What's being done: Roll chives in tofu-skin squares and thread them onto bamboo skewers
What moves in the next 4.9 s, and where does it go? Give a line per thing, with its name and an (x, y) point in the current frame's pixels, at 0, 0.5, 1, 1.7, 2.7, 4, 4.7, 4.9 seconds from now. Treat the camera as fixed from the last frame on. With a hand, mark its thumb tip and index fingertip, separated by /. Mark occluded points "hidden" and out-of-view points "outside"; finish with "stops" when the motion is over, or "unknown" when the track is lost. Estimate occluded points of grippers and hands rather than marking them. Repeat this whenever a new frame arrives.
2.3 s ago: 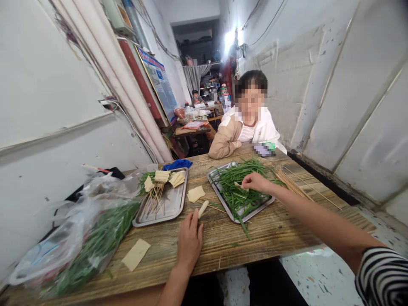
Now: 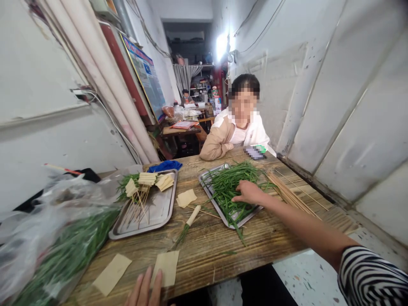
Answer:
small bunch of chives: hidden hidden hidden hidden (243, 191) (231, 197) (180, 243) (156, 272)
right hand: (232, 199)/(239, 193) (233, 198)/(236, 195) (238, 194)/(236, 190) (247, 189)/(241, 180) (251, 184)/(252, 186) (237, 195)/(225, 186) (186, 244)/(184, 250) (165, 272)/(166, 279)

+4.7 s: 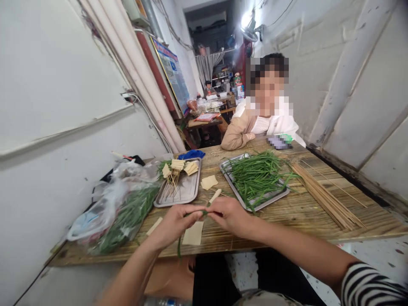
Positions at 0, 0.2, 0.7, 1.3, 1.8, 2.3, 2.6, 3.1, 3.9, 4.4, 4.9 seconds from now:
small bunch of chives: (203, 212) (187, 231) (190, 237) (191, 237) (192, 236) (193, 238) (192, 238) (190, 237) (190, 238) (187, 240) (184, 242)
left hand: (204, 213)/(209, 211) (184, 235)/(190, 231) (185, 239)/(190, 239) (184, 242)/(194, 238) (185, 241)/(192, 236) (189, 246)/(192, 239) (188, 239)/(194, 239) (189, 235)/(193, 239) (187, 241)/(192, 235) (187, 238)/(188, 238) (189, 239)/(189, 240)
right hand: (208, 214)/(207, 219) (192, 233)/(194, 239) (196, 240)/(196, 241) (197, 249)/(199, 246) (195, 244)/(199, 241) (197, 237)/(197, 239) (198, 236)/(197, 236) (195, 234)/(200, 238) (197, 238)/(202, 240) (197, 236)/(202, 240) (195, 239)/(196, 234)

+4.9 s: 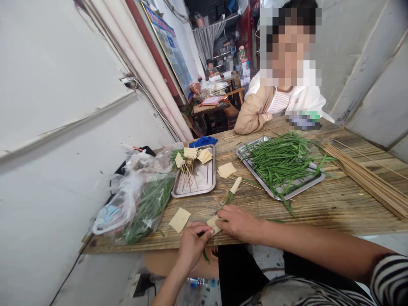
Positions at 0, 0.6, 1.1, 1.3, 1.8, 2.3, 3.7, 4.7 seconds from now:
tofu-skin square: (214, 224) (213, 222) (213, 223) (213, 222) (212, 223) (213, 222) (211, 218) (217, 216)
small bunch of chives: (209, 234) hidden hidden hidden hidden hidden hidden (220, 213)
left hand: (213, 230)/(214, 231) (212, 233)/(216, 228) (216, 229)/(219, 232) (215, 228)/(217, 231) (213, 232)/(218, 227) (214, 227)/(219, 227) (212, 219)/(216, 223) (212, 223)/(217, 217)
right hand: (221, 231)/(221, 225) (220, 233)/(226, 232) (220, 231)/(220, 225) (220, 230)/(224, 230) (218, 226)/(225, 228) (219, 229)/(226, 228) (215, 224)/(219, 222) (248, 186)/(248, 188)

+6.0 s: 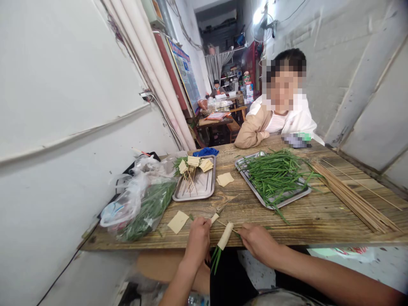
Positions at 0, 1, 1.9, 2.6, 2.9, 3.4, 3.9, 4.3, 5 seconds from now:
tofu-skin square: (214, 218) (214, 218) (214, 218) (218, 212) (237, 189) stops
tofu-skin chive roll: (225, 235) (224, 235) (218, 231) (222, 215) (240, 192) stops
bamboo skewer: (235, 231) (234, 231) (228, 227) (229, 210) (240, 212) (259, 216) stops
tofu-skin square: (224, 178) (224, 178) (224, 178) (224, 178) (224, 178) (223, 178) (223, 176) (223, 221) (238, 224)
small bunch of chives: (217, 214) (217, 214) (217, 215) (215, 221) (231, 196) (227, 194) stops
left hand: (209, 222)/(212, 230) (210, 221)/(211, 233) (210, 221)/(212, 233) (218, 221)/(215, 211) (234, 196)/(234, 187) (235, 243)/(239, 237) (201, 219)/(201, 216) (226, 176)/(228, 173) (264, 172)/(268, 172)
right hand: (244, 236)/(242, 241) (243, 237)/(241, 242) (235, 232)/(233, 236) (235, 215)/(231, 216) (248, 199)/(245, 200) (232, 180)/(231, 181) (231, 172)/(231, 173) (239, 230)/(236, 231) (280, 185)/(279, 183)

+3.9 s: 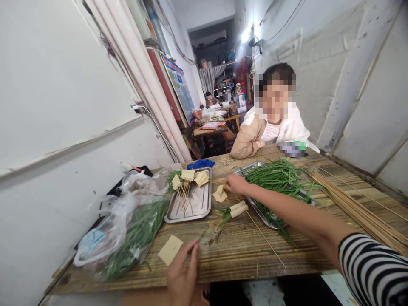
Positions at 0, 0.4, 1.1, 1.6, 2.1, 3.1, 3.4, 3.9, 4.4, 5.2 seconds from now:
tofu-skin square: (221, 191) (224, 248) (230, 249) stops
small bunch of chives: hidden hidden hidden (275, 187) (264, 199) (280, 193) (282, 199) (278, 196) (275, 202) (220, 265)
left hand: (197, 248)/(197, 243) (223, 194)/(225, 190) (264, 186)/(268, 186) (274, 189)/(276, 185) (263, 193)/(265, 190) (297, 187)/(284, 193) (296, 196)/(283, 202) (288, 187)/(284, 188) (282, 181)/(277, 184) (241, 247)/(235, 249)
right hand: (228, 187)/(228, 188) (241, 256)/(238, 258) (282, 199)/(280, 197) (282, 190)/(279, 191) unknown

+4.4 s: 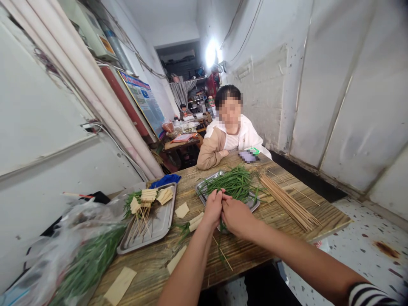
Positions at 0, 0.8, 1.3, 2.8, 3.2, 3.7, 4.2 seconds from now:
small bunch of chives: (221, 208) (156, 284) (177, 260) (182, 265) stops
left hand: (224, 188)/(224, 191) (174, 260)/(175, 263) (174, 269)/(177, 259) (177, 274)/(185, 264) (181, 275)/(183, 263) (178, 272)/(184, 268) (179, 265)/(185, 268)
right hand: (224, 208)/(223, 204) (181, 260)/(177, 255) (184, 257)/(184, 259) (187, 267)/(193, 265) (186, 264)/(197, 265) (186, 265)/(193, 266) (187, 262)/(192, 262)

